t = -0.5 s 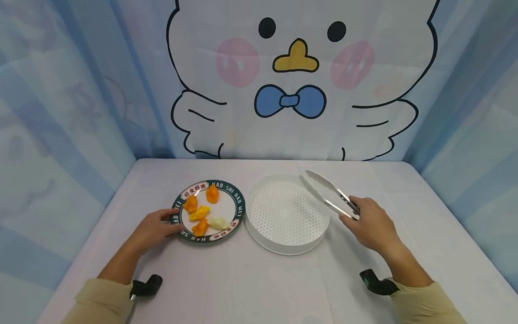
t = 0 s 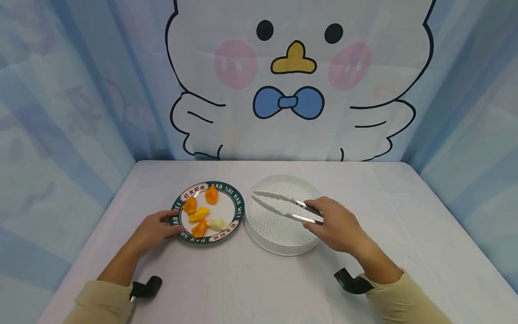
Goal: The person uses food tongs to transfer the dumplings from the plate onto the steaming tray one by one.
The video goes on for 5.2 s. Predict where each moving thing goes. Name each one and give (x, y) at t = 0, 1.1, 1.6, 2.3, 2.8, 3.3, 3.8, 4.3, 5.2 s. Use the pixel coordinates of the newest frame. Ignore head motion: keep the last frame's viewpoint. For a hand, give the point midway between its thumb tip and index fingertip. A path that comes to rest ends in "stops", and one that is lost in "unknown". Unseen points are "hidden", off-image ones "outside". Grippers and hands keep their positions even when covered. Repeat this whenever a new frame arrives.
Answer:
metal food tongs: (302, 211) (252, 223) (249, 224) (282, 201) (308, 199) (312, 200) (313, 199) (298, 202) (238, 230)
pale white dumpling: (217, 225) (217, 225) (217, 222) (247, 184) (274, 182) (282, 186) stops
right hand: (306, 212) (262, 224) (257, 225) (290, 205) (312, 201) (318, 202) (320, 201) (304, 204) (246, 229)

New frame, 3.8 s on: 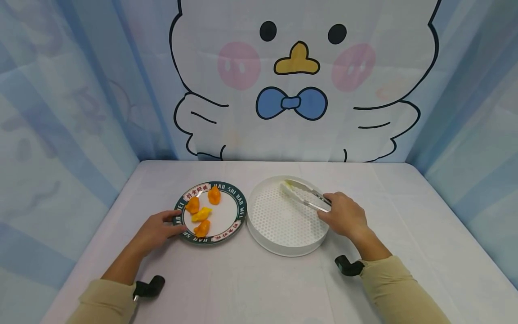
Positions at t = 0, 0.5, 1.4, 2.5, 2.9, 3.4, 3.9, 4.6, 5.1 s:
metal food tongs: (316, 200) (301, 203) (240, 230) (247, 229) (245, 229) (260, 218) (283, 208) (308, 202) (312, 202)
orange dumpling: (202, 229) (202, 229) (202, 229) (209, 229) (207, 229) (217, 210) (241, 194) (271, 187) (277, 190)
right hand: (323, 202) (306, 205) (249, 230) (256, 229) (253, 228) (266, 220) (289, 210) (314, 205) (318, 206)

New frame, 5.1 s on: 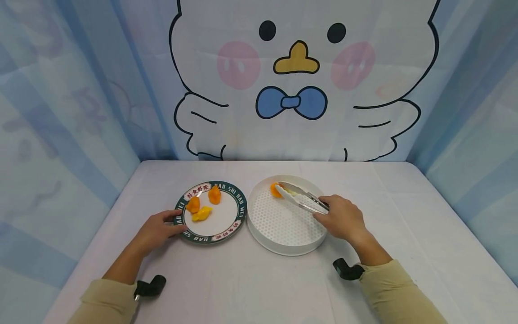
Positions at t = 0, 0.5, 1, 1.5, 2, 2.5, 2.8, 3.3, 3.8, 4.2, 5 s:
metal food tongs: (312, 202) (309, 204) (288, 203) (256, 208) (244, 208) (239, 210) (239, 212) (242, 213) (255, 206) (279, 197) (309, 201)
yellow dumpling: (202, 214) (202, 214) (202, 214) (202, 214) (202, 214) (202, 214) (201, 216) (201, 216) (207, 203) (231, 189) (265, 189)
right hand: (318, 206) (315, 205) (293, 204) (263, 208) (250, 207) (246, 210) (246, 212) (248, 212) (261, 207) (285, 199) (315, 202)

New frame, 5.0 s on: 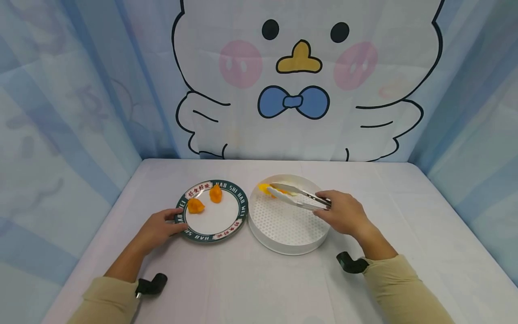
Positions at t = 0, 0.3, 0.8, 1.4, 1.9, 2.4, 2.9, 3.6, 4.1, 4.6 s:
metal food tongs: (310, 201) (308, 203) (307, 201) (283, 199) (254, 199) (246, 200) (246, 200) (257, 191) (292, 193) (307, 207)
orange dumpling: (216, 194) (216, 194) (216, 194) (216, 194) (216, 194) (216, 194) (216, 191) (220, 176) (250, 174) (263, 190)
right hand: (316, 202) (313, 204) (312, 203) (288, 200) (260, 202) (252, 204) (254, 206) (264, 194) (297, 196) (312, 208)

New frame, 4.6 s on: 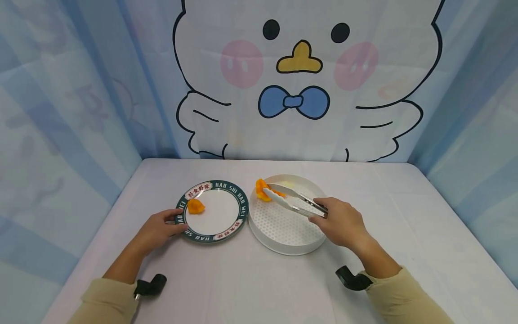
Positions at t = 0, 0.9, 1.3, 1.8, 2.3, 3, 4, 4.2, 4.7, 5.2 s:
metal food tongs: (308, 207) (305, 217) (301, 211) (264, 208) (239, 210) (230, 208) (281, 199) (292, 202) (316, 213) (321, 220)
orange dumpling: (263, 190) (260, 205) stops
orange dumpling: (196, 207) (196, 207) (196, 207) (196, 207) (196, 207) (195, 206) (234, 185) (244, 185) (268, 194) (276, 205)
right hand: (313, 208) (309, 219) (304, 213) (269, 211) (244, 213) (236, 214) (285, 200) (296, 203) (320, 216) (326, 224)

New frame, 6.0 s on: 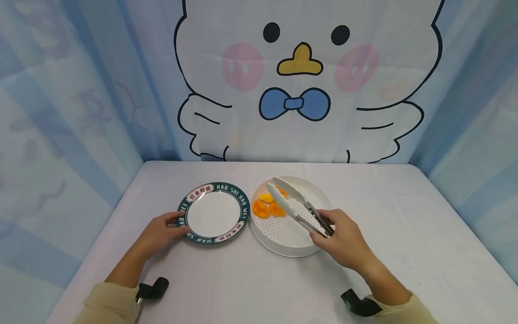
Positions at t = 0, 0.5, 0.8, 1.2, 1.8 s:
metal food tongs: (313, 220) (270, 248) (260, 250) (254, 252) (251, 253)
right hand: (314, 221) (269, 247) (258, 251) (249, 250) (247, 250)

